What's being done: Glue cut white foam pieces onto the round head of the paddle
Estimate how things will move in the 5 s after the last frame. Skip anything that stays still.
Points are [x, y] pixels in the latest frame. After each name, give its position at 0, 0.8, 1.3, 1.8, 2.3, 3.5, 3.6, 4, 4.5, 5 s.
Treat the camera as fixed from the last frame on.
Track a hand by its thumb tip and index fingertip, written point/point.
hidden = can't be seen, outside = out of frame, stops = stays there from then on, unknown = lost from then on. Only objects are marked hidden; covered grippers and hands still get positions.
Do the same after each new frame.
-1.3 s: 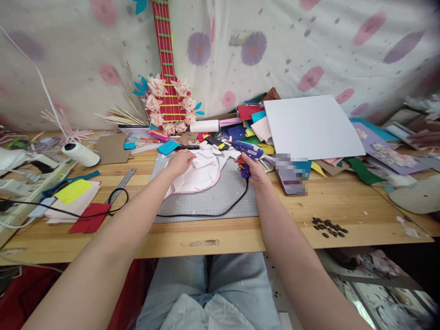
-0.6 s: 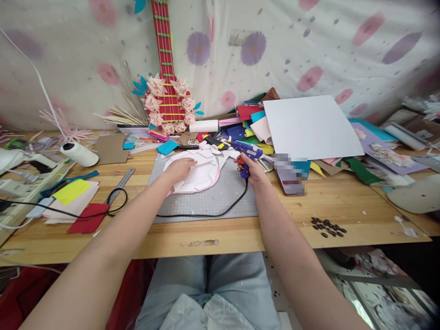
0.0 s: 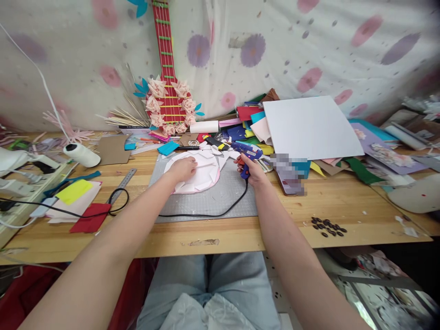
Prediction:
blue hot glue gun: [247, 153] [247, 152] [233, 157] [225, 160] [224, 160] [245, 152] stops
angular white foam piece: [199, 161] [200, 158] [196, 148] [196, 152] [193, 151] [203, 159] stops
left hand: [194, 169]/[196, 168] [196, 165]/[197, 164] [194, 148]/[198, 151] [197, 156]/[199, 157] [193, 153]/[194, 156] [200, 167]/[202, 164] [200, 166]/[202, 165] [200, 164]/[203, 157] [200, 169]/[200, 158] [198, 167]/[200, 162]
right hand: [241, 154]/[239, 159] [241, 154]/[239, 159] [226, 161]/[226, 165] [217, 166]/[220, 171] [218, 166]/[224, 174] [238, 152]/[238, 158] stops

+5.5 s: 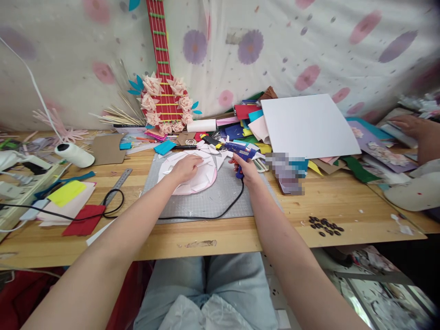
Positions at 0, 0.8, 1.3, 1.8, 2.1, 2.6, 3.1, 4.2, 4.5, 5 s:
blue hot glue gun: [241, 152] [246, 154] [246, 154] [246, 154] [246, 152] [245, 154] [245, 152] [228, 159] [221, 161] [221, 162]
small white foam piece: hidden hidden hidden [227, 158] [226, 158] [217, 170] [220, 174] [185, 164] [189, 168] [191, 165]
left hand: [195, 166]/[204, 162] [225, 166]/[223, 158] [219, 164]/[223, 161] [227, 170]/[226, 163] [223, 169]/[227, 163] [218, 174]/[221, 162] [218, 182]/[221, 172] [180, 158]/[188, 160] [185, 161]/[190, 160] [186, 164]/[190, 161]
right hand: [232, 154]/[233, 158] [238, 151]/[240, 158] [238, 152]/[239, 158] [238, 152]/[239, 157] [239, 151]/[240, 157] [237, 152]/[238, 157] [237, 152]/[238, 158] [220, 163]/[222, 168] [214, 166]/[215, 171] [215, 167]/[219, 172]

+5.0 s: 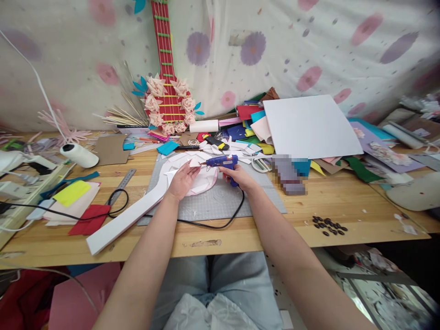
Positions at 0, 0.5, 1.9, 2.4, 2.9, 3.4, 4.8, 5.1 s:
blue hot glue gun: [225, 162] [224, 162] [235, 157] stops
small white foam piece: [195, 165] [196, 164] [185, 162] [183, 177] [183, 179] [181, 176] [179, 179] [177, 181]
left hand: [190, 164]/[194, 161] [195, 166]/[197, 162] [190, 170]/[186, 151] [186, 191]/[188, 173] [186, 192]/[188, 174] [184, 189]/[185, 168] [182, 186]/[178, 176] [182, 176]/[179, 169]
right hand: [218, 167]/[222, 172] [217, 169]/[223, 175] [227, 160]/[227, 166] [226, 161]/[226, 167] [225, 161]/[226, 167] [225, 162]/[226, 167] [226, 161]/[226, 166] [228, 159]/[228, 163]

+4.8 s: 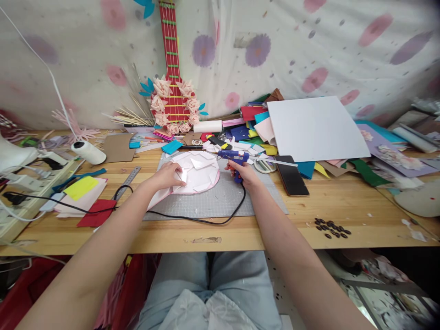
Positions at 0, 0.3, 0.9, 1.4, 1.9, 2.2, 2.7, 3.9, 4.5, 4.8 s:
blue hot glue gun: [236, 157] [239, 156] [242, 156] [252, 155] [265, 156] [271, 155] [238, 154] [224, 163] [221, 166] [225, 162]
small white foam piece: [182, 176] [180, 178] [179, 167] stops
white foam strip: hidden hidden hidden hidden [246, 153] [245, 154] [209, 160] [192, 164] [195, 168] [198, 169]
left hand: [185, 185]/[182, 174] [185, 174]/[182, 167] [183, 162]/[184, 166] [205, 159]/[205, 157] [239, 163]/[247, 156] [241, 159]/[245, 159] [210, 160]/[212, 157] [192, 163]/[193, 161] [195, 166]/[198, 166] [196, 168]/[200, 168]
right hand: [228, 161]/[229, 166] [230, 159]/[231, 163] [233, 157]/[234, 160] [246, 152]/[248, 157] [258, 152]/[259, 157] [265, 149]/[264, 155] [232, 158]/[231, 160] [219, 169]/[219, 173] [216, 172]/[219, 176] [218, 167]/[222, 172]

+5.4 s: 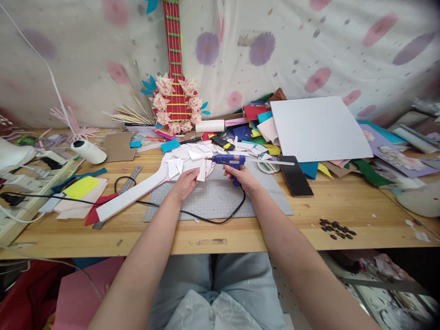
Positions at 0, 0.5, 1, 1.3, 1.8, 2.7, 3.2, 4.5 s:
blue hot glue gun: [232, 161] [227, 167] [239, 158] [241, 157] [242, 156] [242, 156] [243, 155] [253, 155]
white foam strip: [201, 170] [200, 168] [180, 148] [190, 155] [188, 157] [187, 159] [191, 164] [192, 166]
left hand: [201, 169]/[203, 170] [198, 167]/[201, 166] [183, 150]/[182, 150] [198, 163]/[191, 151] [196, 166]/[190, 160] [191, 160]/[191, 153] [195, 172]/[193, 157] [227, 170]/[231, 168]
right hand: [224, 166]/[225, 170] [223, 175]/[229, 180] [233, 163]/[231, 167] [234, 161]/[233, 165] [234, 160]/[233, 165] [235, 159]/[234, 164] [235, 159]/[234, 163] [244, 154]/[246, 159]

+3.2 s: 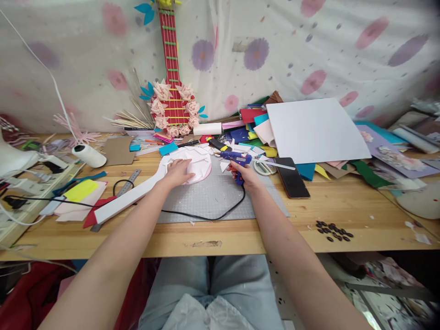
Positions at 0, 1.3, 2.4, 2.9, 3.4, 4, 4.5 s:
blue hot glue gun: [238, 158] [249, 157] [230, 161] [221, 169] [223, 167] [232, 160] [241, 158]
white foam triangle: [223, 165] [226, 166] [190, 162] [193, 171] [195, 173] [188, 165] [188, 155]
left hand: [192, 174]/[191, 160] [223, 172]/[228, 170] [193, 159]/[191, 156] [193, 166]/[192, 163] [194, 167]/[194, 165] [189, 159]/[190, 160] [191, 157]/[189, 156]
right hand: [230, 162]/[229, 166] [240, 156]/[242, 161] [224, 166]/[223, 170] [216, 176]/[219, 179] [217, 173]/[224, 178] [225, 164]/[225, 168] [232, 160]/[231, 163]

